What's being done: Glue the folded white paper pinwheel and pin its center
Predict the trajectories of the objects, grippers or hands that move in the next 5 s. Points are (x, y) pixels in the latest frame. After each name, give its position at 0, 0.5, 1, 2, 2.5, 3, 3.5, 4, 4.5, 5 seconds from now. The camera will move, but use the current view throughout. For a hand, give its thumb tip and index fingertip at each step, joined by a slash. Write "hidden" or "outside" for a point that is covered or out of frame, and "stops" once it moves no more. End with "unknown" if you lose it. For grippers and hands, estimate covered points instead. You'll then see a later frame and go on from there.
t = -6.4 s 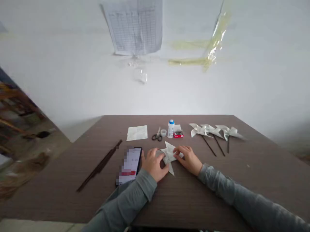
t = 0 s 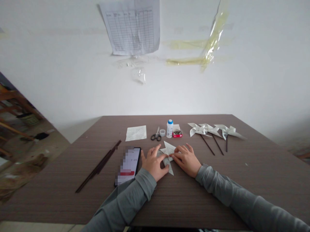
glue bottle with blue top: (170, 128) (170, 128) (170, 128) (170, 128) (169, 129) (171, 126) (182, 139) (175, 142) stops
left hand: (164, 166)/(168, 158) (160, 161)/(165, 154) (158, 162)/(165, 154) (155, 161)/(160, 156) (155, 161)/(160, 156) (155, 161)/(160, 152) (165, 161)/(167, 152) (167, 165)/(168, 156) stops
right hand: (172, 155)/(169, 158) (173, 158)/(167, 159) (179, 153)/(170, 151) (179, 146)/(172, 142) (171, 136)/(163, 131) (176, 130)/(166, 125) (181, 140)/(177, 134) (169, 145)/(173, 146) (169, 146)/(173, 148) (168, 147)/(174, 149)

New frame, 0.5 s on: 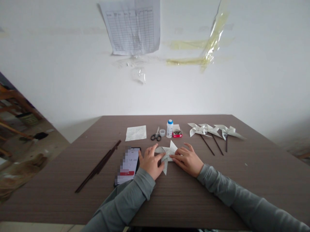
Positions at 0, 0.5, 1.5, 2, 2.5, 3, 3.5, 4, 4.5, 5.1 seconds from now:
glue bottle with blue top: (170, 128) (170, 128) (170, 128) (169, 129) (171, 126) (182, 139) (175, 142) stops
left hand: (160, 161)/(165, 154) (158, 162)/(165, 154) (155, 161)/(160, 156) (155, 161)/(160, 156) (155, 161)/(160, 152) (165, 161)/(167, 152) (167, 165)/(168, 156) stops
right hand: (173, 158)/(167, 159) (178, 153)/(170, 151) (179, 146)/(172, 142) (171, 136)/(163, 131) (176, 130)/(166, 125) (181, 140)/(177, 134) (169, 145)/(173, 146) (169, 146)/(173, 148) stops

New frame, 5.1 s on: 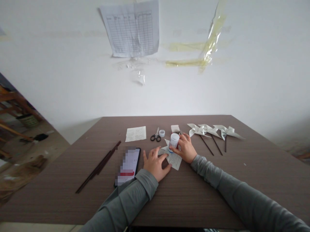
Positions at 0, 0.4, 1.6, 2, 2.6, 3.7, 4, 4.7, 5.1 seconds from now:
glue bottle with blue top: (174, 142) (183, 137) (170, 128) stops
right hand: (168, 147)/(173, 148) (179, 138)/(177, 131) (170, 129)/(165, 128) (169, 132)/(164, 129) (174, 153)/(171, 153) (175, 157)/(171, 158) (172, 152)/(169, 152) (172, 152)/(170, 155) (172, 154)/(167, 155)

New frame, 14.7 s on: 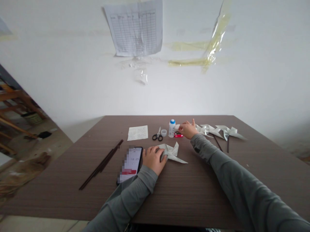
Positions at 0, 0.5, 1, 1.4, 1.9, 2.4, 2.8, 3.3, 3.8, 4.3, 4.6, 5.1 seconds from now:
small metal pin: (178, 130) (178, 134) (181, 147) (179, 147) (177, 148) (176, 149) (174, 150) (174, 150) hidden hidden hidden hidden
left hand: (164, 156)/(164, 151) (164, 154)/(162, 156) (165, 154)/(165, 155) (165, 151)/(165, 150) (167, 151)/(167, 149) (169, 152)/(169, 152) (169, 152)/(169, 152) (169, 152)/(170, 152) (169, 152)/(170, 152) (172, 155)/(170, 155) stops
right hand: (178, 130)/(177, 132) (181, 136)/(177, 137) (181, 147)/(179, 148) (177, 147)/(178, 148) unknown

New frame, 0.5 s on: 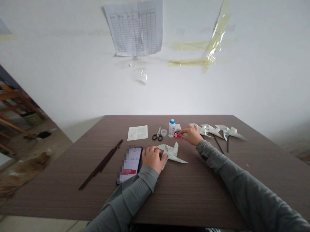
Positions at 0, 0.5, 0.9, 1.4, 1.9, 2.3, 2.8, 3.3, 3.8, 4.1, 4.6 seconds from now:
small metal pin: (178, 134) (180, 147) (179, 146) (177, 148) (175, 149) (174, 150) (174, 150) hidden hidden hidden hidden
left hand: (164, 154)/(162, 156) (165, 154)/(165, 155) (165, 151)/(165, 150) (167, 150)/(167, 148) (169, 152)/(169, 151) (169, 152)/(169, 151) (169, 152)/(169, 151) (169, 152)/(170, 151) (172, 155)/(170, 154) stops
right hand: (180, 135)/(177, 137) (180, 147)/(179, 148) (177, 147)/(178, 147) unknown

